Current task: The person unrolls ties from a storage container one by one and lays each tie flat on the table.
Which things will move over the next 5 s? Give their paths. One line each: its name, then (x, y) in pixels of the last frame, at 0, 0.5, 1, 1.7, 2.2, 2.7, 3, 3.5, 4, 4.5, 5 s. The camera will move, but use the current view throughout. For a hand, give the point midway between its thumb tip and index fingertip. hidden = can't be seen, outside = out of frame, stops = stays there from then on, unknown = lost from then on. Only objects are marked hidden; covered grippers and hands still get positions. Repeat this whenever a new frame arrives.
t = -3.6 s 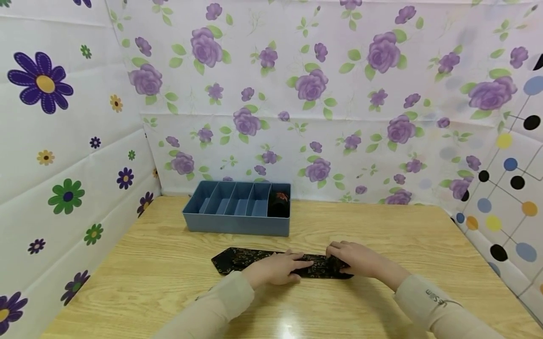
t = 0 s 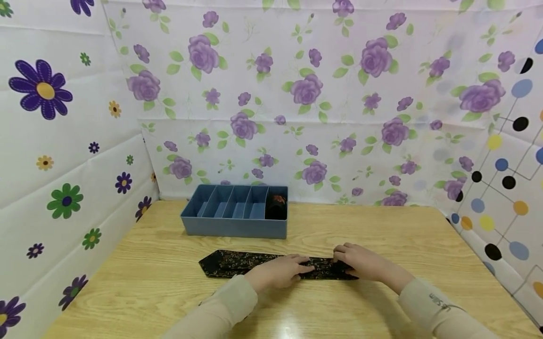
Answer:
left hand: (305, 271) (301, 270) (300, 269) (292, 268) (289, 268) (285, 267) (286, 269) (296, 269) (305, 270) stops

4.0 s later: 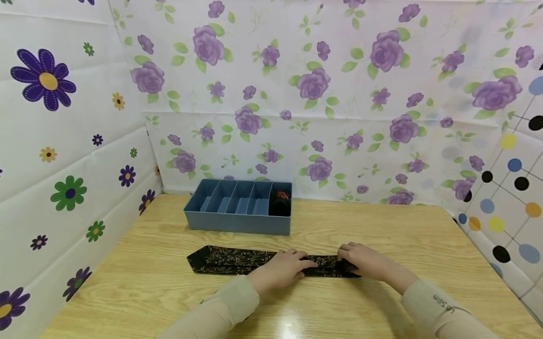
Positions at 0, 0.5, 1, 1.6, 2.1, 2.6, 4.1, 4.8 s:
left hand: (308, 268) (308, 268) (307, 269) (305, 271) (302, 271) (298, 271) (320, 270) (319, 271)
right hand: (338, 264) (342, 266) (342, 266) (348, 266) (353, 269) (352, 268) (356, 269) (363, 270)

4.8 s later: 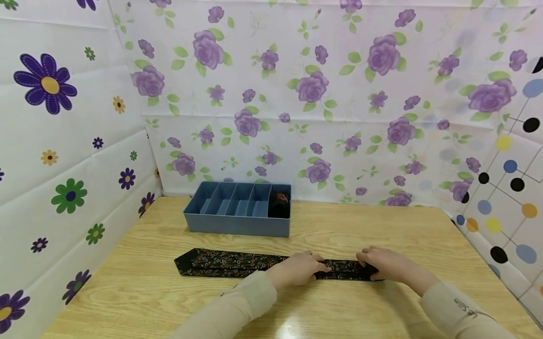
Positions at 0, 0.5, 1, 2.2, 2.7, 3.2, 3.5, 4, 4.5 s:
right hand: (362, 271) (366, 273) (370, 273) (370, 274) (371, 274) (378, 273) stops

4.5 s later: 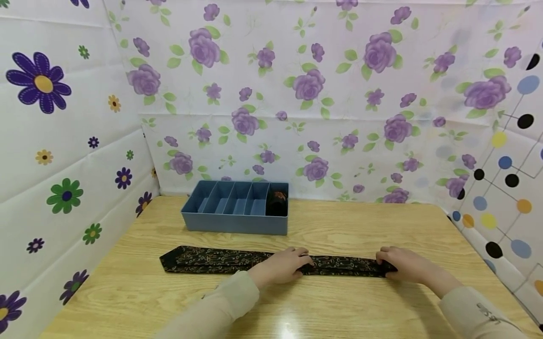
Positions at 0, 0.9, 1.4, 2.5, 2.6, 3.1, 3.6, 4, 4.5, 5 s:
black tie with gold floral pattern: (314, 266) (320, 267) (294, 262) (298, 264) (299, 263) (299, 264) (301, 264) stops
left hand: (306, 268) (315, 270) (342, 273) (353, 274) (357, 273) stops
right hand: (376, 271) (383, 271) (386, 270) (391, 271) (390, 270) (396, 268) (401, 267) (405, 269) (415, 271) (419, 267)

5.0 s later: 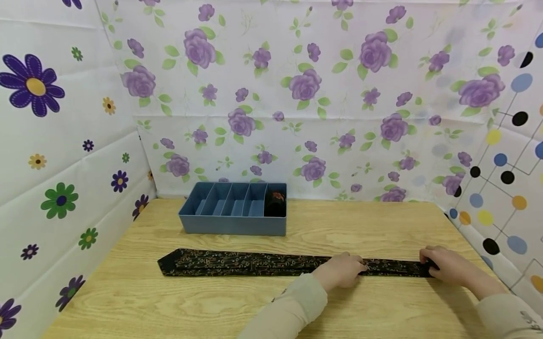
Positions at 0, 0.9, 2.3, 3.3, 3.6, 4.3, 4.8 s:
black tie with gold floral pattern: (304, 265) (305, 265) (319, 267) (312, 265) stops
left hand: (360, 272) (359, 272) (334, 260) (279, 228) (266, 221) (242, 204) (243, 198)

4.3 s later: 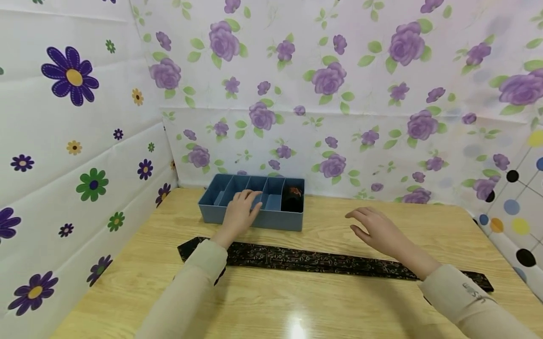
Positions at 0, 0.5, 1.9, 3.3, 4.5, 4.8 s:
right hand: (342, 221) (312, 230) (284, 197) (284, 203) (287, 199) (289, 197)

